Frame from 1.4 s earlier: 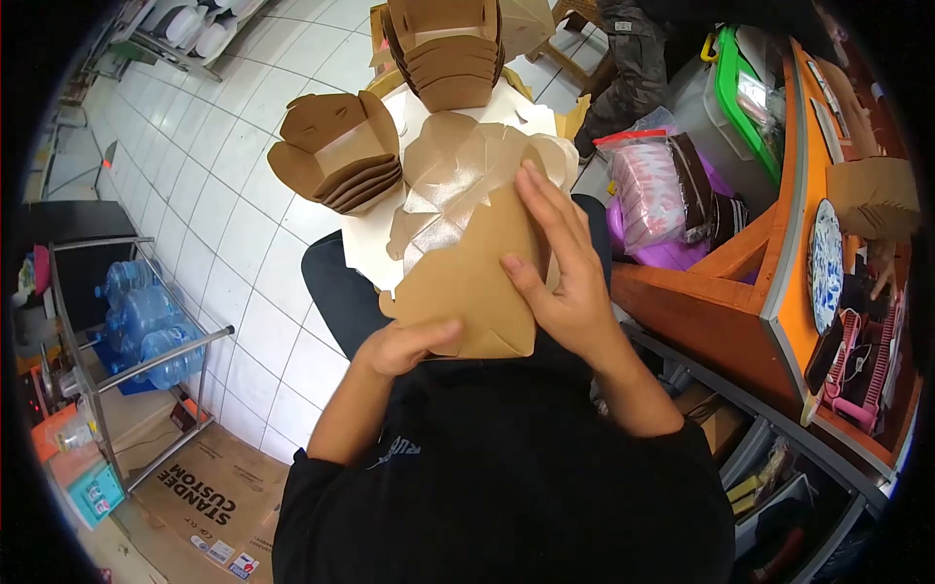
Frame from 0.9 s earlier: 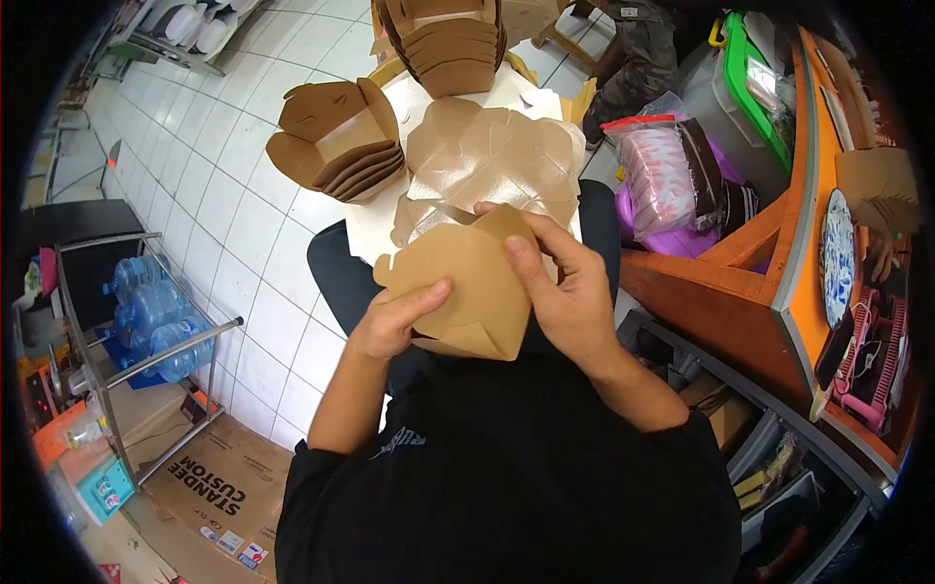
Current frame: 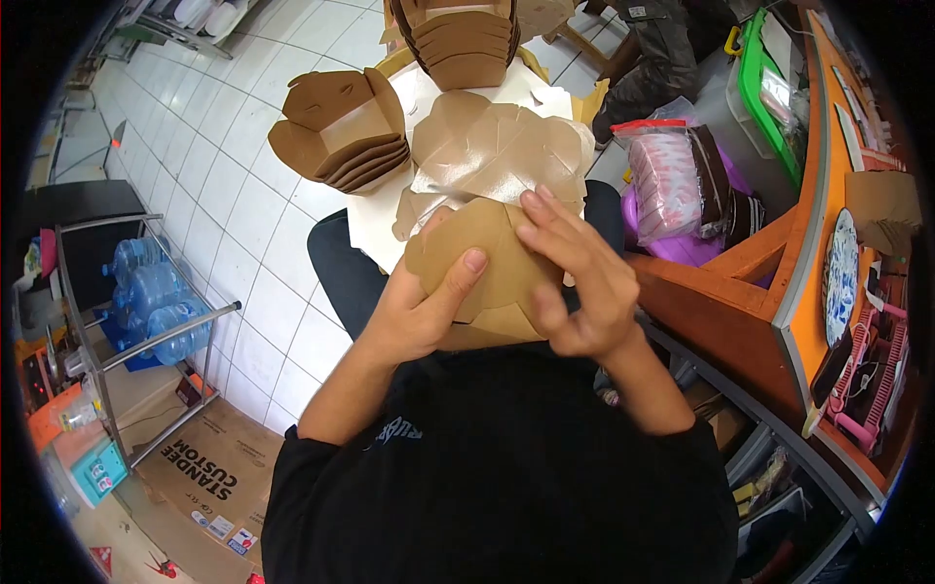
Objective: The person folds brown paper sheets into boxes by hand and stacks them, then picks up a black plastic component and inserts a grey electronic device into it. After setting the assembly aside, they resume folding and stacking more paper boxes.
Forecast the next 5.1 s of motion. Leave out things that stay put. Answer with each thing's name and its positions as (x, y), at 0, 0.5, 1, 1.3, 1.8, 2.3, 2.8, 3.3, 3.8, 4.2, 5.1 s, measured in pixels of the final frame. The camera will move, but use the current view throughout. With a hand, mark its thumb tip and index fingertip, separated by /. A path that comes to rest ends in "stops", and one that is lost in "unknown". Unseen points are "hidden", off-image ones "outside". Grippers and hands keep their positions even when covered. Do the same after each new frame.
brown paper box: (485, 270) (490, 259) (483, 299) (504, 279) (519, 286) (498, 297) (500, 293) (498, 267) (465, 221) (469, 205) (452, 180)
left hand: (480, 251)/(491, 231) (484, 250)/(489, 224) (472, 273)/(488, 249) (490, 317)/(506, 287) (501, 389)/(536, 345) (470, 352)/(480, 283) (483, 382)/(507, 334) (492, 282)/(501, 270) (475, 237)/(487, 238) (490, 248)/(489, 230) (439, 215)/(430, 200)
right hand: (532, 271)/(535, 222) (497, 320)/(565, 196) (561, 294)/(543, 266) (625, 298)/(593, 208) (596, 256)/(570, 193) (526, 333)/(523, 287) (508, 357)/(496, 315) (518, 341)/(523, 322) (507, 240)/(520, 248) (488, 218)/(530, 176) (784, 30)/(775, 41)

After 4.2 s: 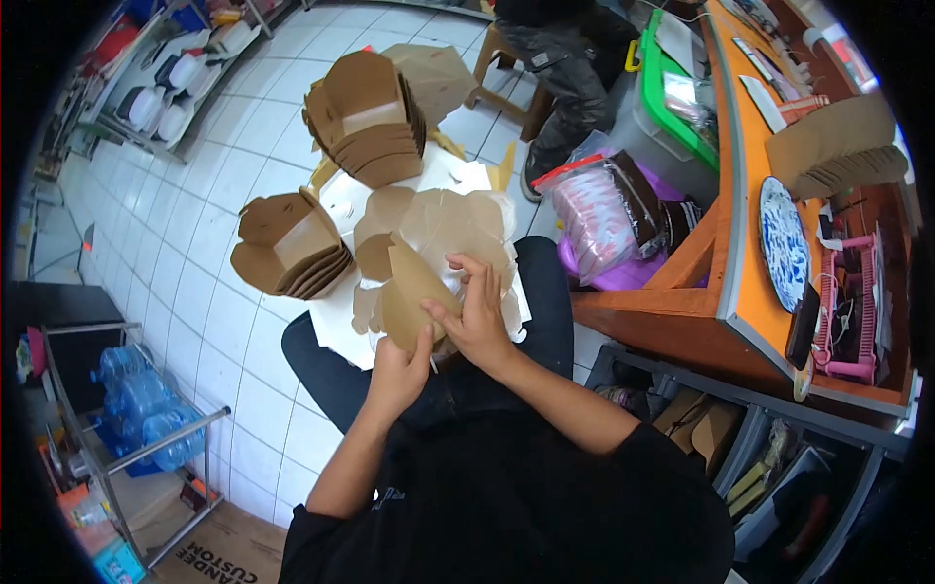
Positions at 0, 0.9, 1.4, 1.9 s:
brown paper box: (412, 292) (394, 272) (397, 281) (397, 281)
left hand: (433, 328)/(431, 312) (385, 308)/(376, 295) (391, 372)/(353, 347) (374, 407)/(360, 384)
right hand: (427, 301)/(455, 256) (670, 28)/(666, 43) (677, 40)/(665, 55) (656, 29)/(636, 46)

